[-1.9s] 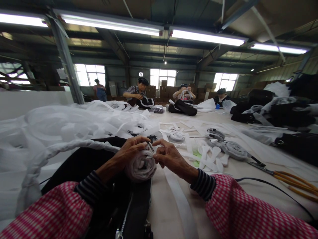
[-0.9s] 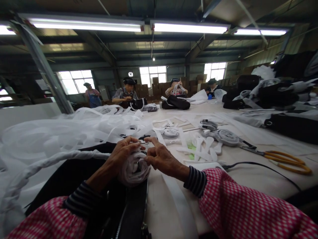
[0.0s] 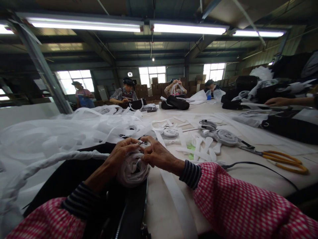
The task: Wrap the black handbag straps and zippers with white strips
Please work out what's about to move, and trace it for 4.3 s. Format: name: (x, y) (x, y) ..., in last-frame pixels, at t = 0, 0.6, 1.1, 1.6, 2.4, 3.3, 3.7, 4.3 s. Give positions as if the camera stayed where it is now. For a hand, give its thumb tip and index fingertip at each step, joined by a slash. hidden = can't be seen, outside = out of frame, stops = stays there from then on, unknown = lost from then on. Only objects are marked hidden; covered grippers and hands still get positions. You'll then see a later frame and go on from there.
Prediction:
black handbag with white-wrapped handle: (97, 191) (97, 191) (97, 191) (97, 211) (93, 214) (89, 214) (88, 217) (91, 213)
coiled white-wrapped strap: (134, 169) (136, 167) (148, 167) (154, 163) (149, 169) (149, 170) stops
left hand: (141, 145)/(139, 144) (149, 139)/(147, 146) (159, 133)/(157, 135) (129, 173)/(126, 179) (123, 170)/(124, 172) (119, 159)/(118, 164) (120, 159)/(118, 164) (119, 167)/(124, 166)
right hand: (144, 160)/(139, 143) (148, 148)/(145, 143) (152, 140)/(150, 140) (143, 147)/(144, 151) (135, 160)/(136, 164) (135, 164)/(136, 166) (134, 164)/(134, 167) (132, 165)/(130, 169)

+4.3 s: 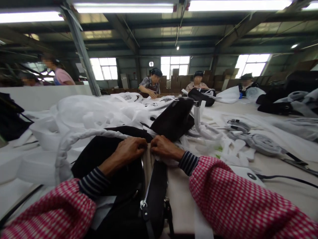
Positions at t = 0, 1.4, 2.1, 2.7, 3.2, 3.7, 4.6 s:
black handbag with white-wrapped handle: (123, 181) (119, 160) (126, 179) (127, 182) (129, 182) (130, 182) (119, 160)
left hand: (143, 148)/(146, 148) (154, 143)/(151, 144) (150, 145)/(151, 140) (149, 145)/(146, 140) stops
right hand: (154, 149)/(152, 153) (154, 151)/(150, 150) (153, 136)/(154, 137) (146, 140)/(152, 144) (146, 143)/(150, 144) stops

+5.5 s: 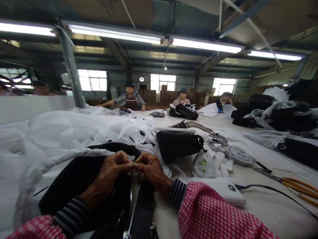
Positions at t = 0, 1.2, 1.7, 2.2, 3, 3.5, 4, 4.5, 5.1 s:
black handbag with white-wrapped handle: (102, 194) (100, 209) (54, 204) (117, 92) (135, 114) (135, 114) hidden hidden hidden
coiled white-wrapped strap: hidden (153, 165) (148, 128) (144, 101) hidden hidden hidden hidden hidden
black handbag with white-wrapped rim: (179, 146) (179, 146) (179, 146) (179, 146) (181, 146) (179, 144) (148, 127) (135, 164) (159, 154)
pile of white foam strips: (84, 130) (84, 130) (84, 130) (84, 130) (86, 144) (76, 147) (66, 152) (61, 156) (65, 139)
left hand: (136, 164)/(127, 164) (46, 220)/(50, 215) unknown
right hand: (132, 164)/(138, 167) (134, 188)/(142, 175) (130, 222)/(125, 212) (148, 83)/(152, 79) (192, 143)/(190, 142) (189, 135)/(191, 138) (167, 107)/(174, 110) (162, 134)/(171, 136) (172, 152)/(178, 154)

